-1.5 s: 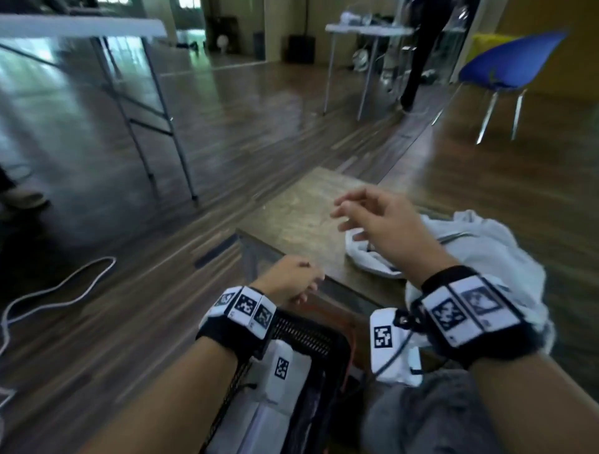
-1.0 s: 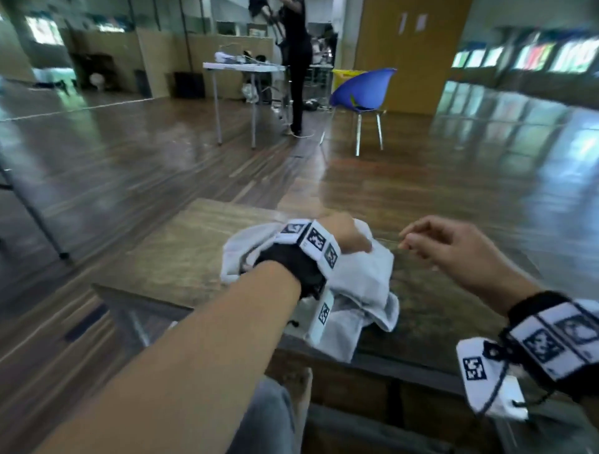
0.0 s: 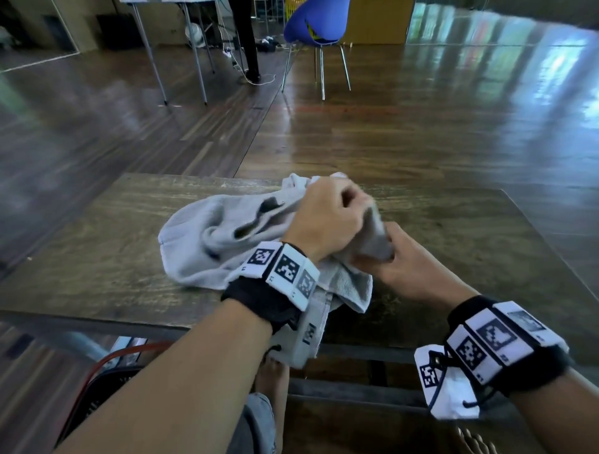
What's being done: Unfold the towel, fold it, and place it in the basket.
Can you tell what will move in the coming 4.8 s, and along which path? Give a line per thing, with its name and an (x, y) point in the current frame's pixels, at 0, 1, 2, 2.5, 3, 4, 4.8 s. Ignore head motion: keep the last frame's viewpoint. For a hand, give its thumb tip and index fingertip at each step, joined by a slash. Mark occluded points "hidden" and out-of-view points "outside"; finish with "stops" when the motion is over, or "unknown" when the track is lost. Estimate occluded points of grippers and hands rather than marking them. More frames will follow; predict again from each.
light grey towel with checkered stripe: (360, 239) (472, 253) (479, 235) (485, 243) (477, 256) (478, 278) (435, 272)
left hand: (363, 199)/(362, 218) (482, 221)/(479, 192) (478, 220)/(486, 211) (462, 219)/(480, 219) (476, 235)/(481, 235) (405, 226)/(397, 231) (408, 242)/(394, 246)
right hand: (345, 260)/(359, 239) (480, 249)/(481, 242) (502, 253)/(503, 207) (546, 231)/(537, 248) (521, 250)/(497, 224) (569, 245)/(569, 260) (454, 228)/(464, 240)

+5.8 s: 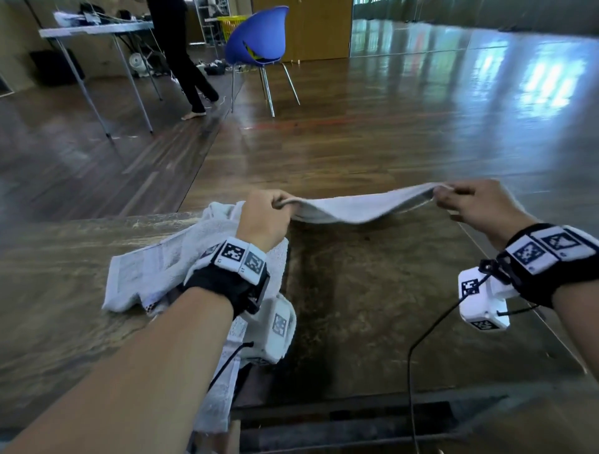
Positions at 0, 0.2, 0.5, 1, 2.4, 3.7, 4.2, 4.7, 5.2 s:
light grey towel with checkered stripe: (360, 208) (360, 188) (369, 228) (398, 282) (393, 305) (385, 282) (383, 271) (416, 292) (425, 288)
left hand: (294, 200)/(301, 204) (282, 188)/(287, 193) (297, 248)/(288, 257) (295, 293)/(282, 302) (363, 307)/(364, 277) (308, 330)/(316, 292) (315, 314)/(315, 313) (433, 311)/(392, 287) (313, 242)/(297, 259)
right hand: (430, 186)/(428, 189) (459, 178)/(452, 175) (475, 234)/(468, 232) (572, 302)/(547, 309) (465, 279)/(475, 288) (449, 353)/(447, 306) (460, 290)/(459, 298) (464, 260)/(460, 263) (548, 243)/(551, 241)

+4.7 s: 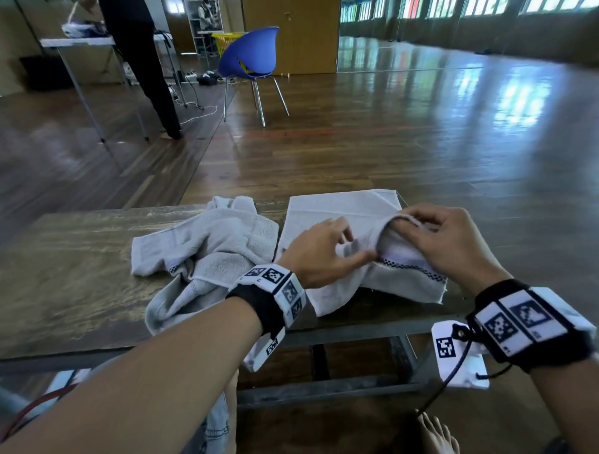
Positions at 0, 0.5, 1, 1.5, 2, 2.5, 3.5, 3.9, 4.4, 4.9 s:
light grey towel with checkered stripe: (365, 243) (373, 244) (360, 269) (352, 274) (347, 284) (354, 275) (355, 291) stops
left hand: (375, 254)/(352, 245) (298, 216)/(287, 228) (294, 276)/(286, 289) (296, 234)/(286, 242) (301, 267)/(294, 264) (301, 237)/(294, 240) (292, 240)/(290, 244) (285, 240)/(288, 245) (281, 225)/(287, 221) (288, 217)/(288, 226)
right hand: (392, 219)/(390, 221) (447, 211)/(443, 207) (440, 271)/(426, 284) (409, 236)/(407, 250) (413, 279)/(421, 294) (400, 243)/(403, 252) (404, 252)/(407, 252) (407, 243)/(405, 245) (413, 231)/(418, 229) (425, 247)/(428, 250)

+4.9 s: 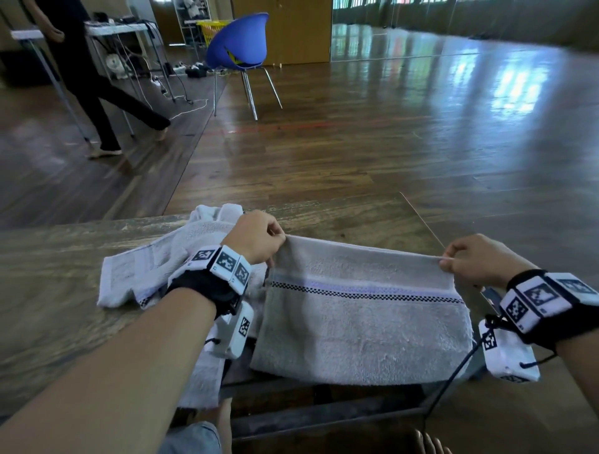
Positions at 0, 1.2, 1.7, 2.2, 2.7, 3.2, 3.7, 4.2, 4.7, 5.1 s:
light grey towel with checkered stripe: (360, 314) (376, 304) (371, 283) (346, 297) (324, 302) (334, 208) (336, 261) (338, 260) (338, 261) (345, 303)
left hand: (280, 233)/(281, 243) (279, 290)/(280, 293) (296, 246)/(294, 250) (261, 268)/(257, 273) (242, 271)/(243, 279) (241, 202)/(244, 192) (266, 275)/(242, 285) (256, 267)/(238, 271) (305, 285)/(298, 276) (323, 284)/(310, 284)
right hand: (439, 263)/(442, 267) (472, 308)/(468, 311) (436, 251)/(440, 257) (404, 269)/(411, 270) (386, 270)/(399, 276) (430, 199)/(435, 188) (423, 276)/(431, 286) (424, 263)/(436, 277) (384, 287)/(383, 283) (372, 287)/(399, 299)

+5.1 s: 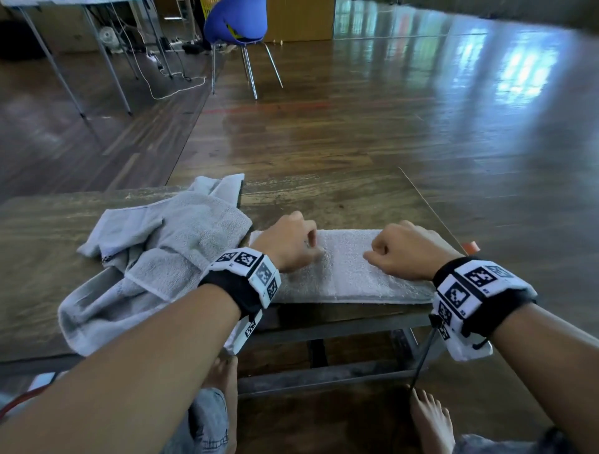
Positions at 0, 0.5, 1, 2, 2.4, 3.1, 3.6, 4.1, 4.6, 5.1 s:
light grey towel with checkered stripe: (343, 266) (336, 265) (336, 266) (334, 235) (340, 228) (333, 218) (334, 271) (338, 269) (337, 270) (340, 254)
left hand: (322, 248)/(310, 248) (342, 279)/(334, 235) (320, 296)/(310, 233) (289, 253)/(285, 241) (287, 269)/(315, 255) (297, 193)/(291, 203) (306, 228)/(294, 238) (313, 224)/(308, 227) (309, 223)/(311, 228) (321, 215)/(313, 204)
right hand: (368, 251)/(394, 261) (336, 285)/(331, 244) (354, 291)/(365, 237) (341, 266)/(343, 236) (352, 255)/(339, 246) (349, 234)/(359, 235) (363, 245)/(368, 251) (366, 242)/(372, 232) (357, 236)/(368, 245) (379, 241)/(390, 254)

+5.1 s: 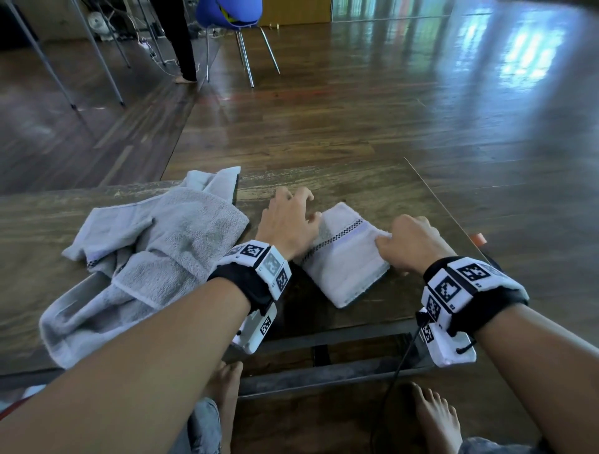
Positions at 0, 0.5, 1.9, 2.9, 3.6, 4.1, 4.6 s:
light grey towel with checkered stripe: (343, 253) (343, 254) (337, 255) (353, 239) (344, 222) (308, 218) (198, 208)
left hand: (322, 212)/(313, 199) (348, 251)/(339, 225) (325, 255)/(303, 221) (336, 212)/(330, 209) (310, 194)/(293, 191) (262, 190)/(241, 183) (141, 194)/(156, 175)
right hand: (385, 239)/(397, 253) (350, 243)/(347, 223) (346, 254)/(372, 220) (365, 221)/(387, 212) (364, 198)/(366, 207) (342, 183)/(344, 195) (247, 179)/(256, 143)

